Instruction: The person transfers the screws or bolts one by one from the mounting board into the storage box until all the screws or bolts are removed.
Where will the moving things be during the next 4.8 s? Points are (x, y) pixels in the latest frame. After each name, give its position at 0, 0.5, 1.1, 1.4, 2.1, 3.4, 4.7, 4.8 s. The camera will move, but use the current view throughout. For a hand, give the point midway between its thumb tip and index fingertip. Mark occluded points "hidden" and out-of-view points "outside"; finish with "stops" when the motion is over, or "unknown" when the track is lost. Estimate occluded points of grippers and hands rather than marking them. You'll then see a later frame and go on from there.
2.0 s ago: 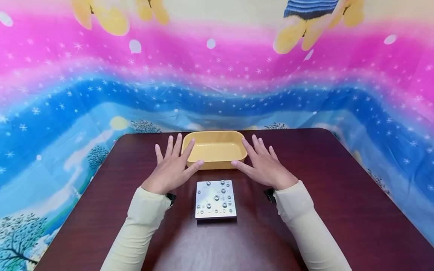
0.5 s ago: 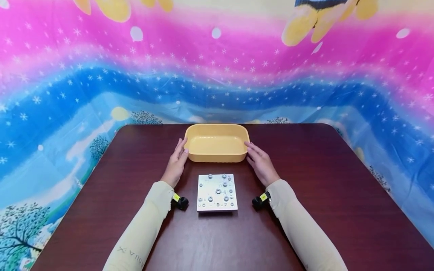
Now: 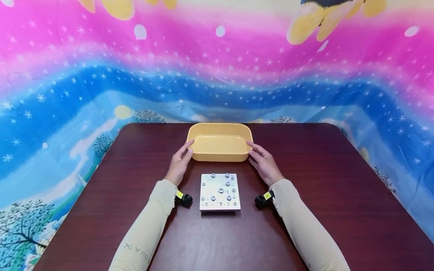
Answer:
yellow plastic storage box: (220, 142) (219, 145) (216, 151) stops
left hand: (195, 145) (193, 148) (189, 156) stops
right hand: (251, 146) (250, 150) (248, 158) (248, 159) (250, 156) (238, 180) (234, 177) (235, 176)

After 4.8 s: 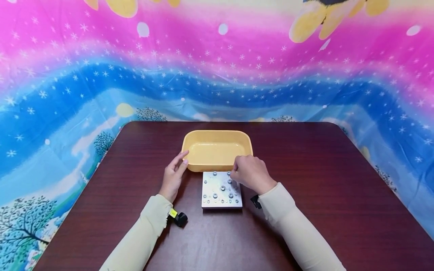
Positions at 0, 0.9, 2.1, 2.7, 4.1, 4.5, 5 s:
small silver screw: hidden (229, 161) (228, 152) (227, 152) (225, 155) stops
right hand: (237, 174) (234, 160) (232, 148) (231, 148) (238, 151) (239, 171) (237, 179)

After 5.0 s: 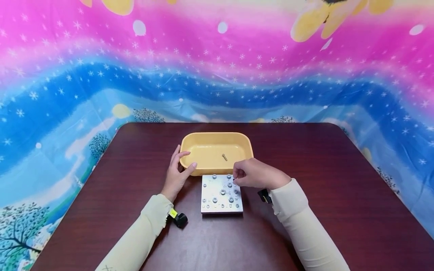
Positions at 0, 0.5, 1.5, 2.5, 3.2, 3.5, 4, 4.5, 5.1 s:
small silver screw: (236, 192) (236, 191) hidden (235, 185) (228, 163) (231, 154) (232, 154) (238, 165) (238, 165)
right hand: (237, 183) (241, 190) (240, 193) (239, 182) (233, 160) (235, 152) (234, 152) (235, 149) (238, 166)

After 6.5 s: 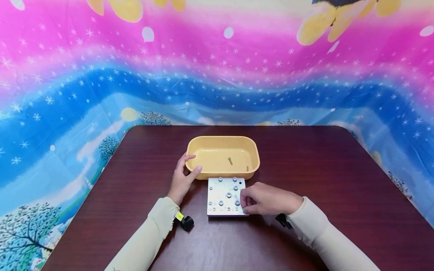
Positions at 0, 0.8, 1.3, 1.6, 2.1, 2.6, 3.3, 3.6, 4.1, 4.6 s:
small silver screw: (243, 209) (242, 181) (234, 157) (232, 158) (232, 158) hidden hidden hidden hidden hidden
right hand: (248, 211) (248, 178) (240, 155) (238, 156) (236, 157) (235, 157) (234, 155) (231, 167) (230, 189) (231, 196)

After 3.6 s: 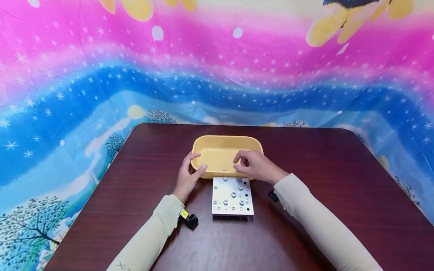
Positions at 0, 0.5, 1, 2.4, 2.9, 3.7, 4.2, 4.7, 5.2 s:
large silver bolt: (233, 194) (233, 194) (234, 194) (234, 191) (231, 165) (236, 156) (236, 159) (236, 160) (236, 166)
right hand: (237, 166) (236, 189) (236, 196) (237, 190) (236, 164) (240, 154) (240, 156) (239, 154) (239, 152)

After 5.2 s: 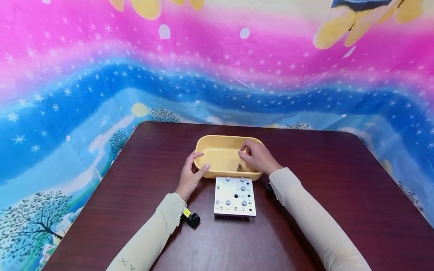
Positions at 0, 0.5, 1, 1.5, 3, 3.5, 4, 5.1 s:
small silver screw: (235, 209) (235, 209) (235, 209) (235, 209) (236, 206) (235, 189) (234, 161) (239, 155)
right hand: (242, 153) (240, 163) (237, 187) (241, 206) (240, 206) (240, 187) (240, 160) (244, 152)

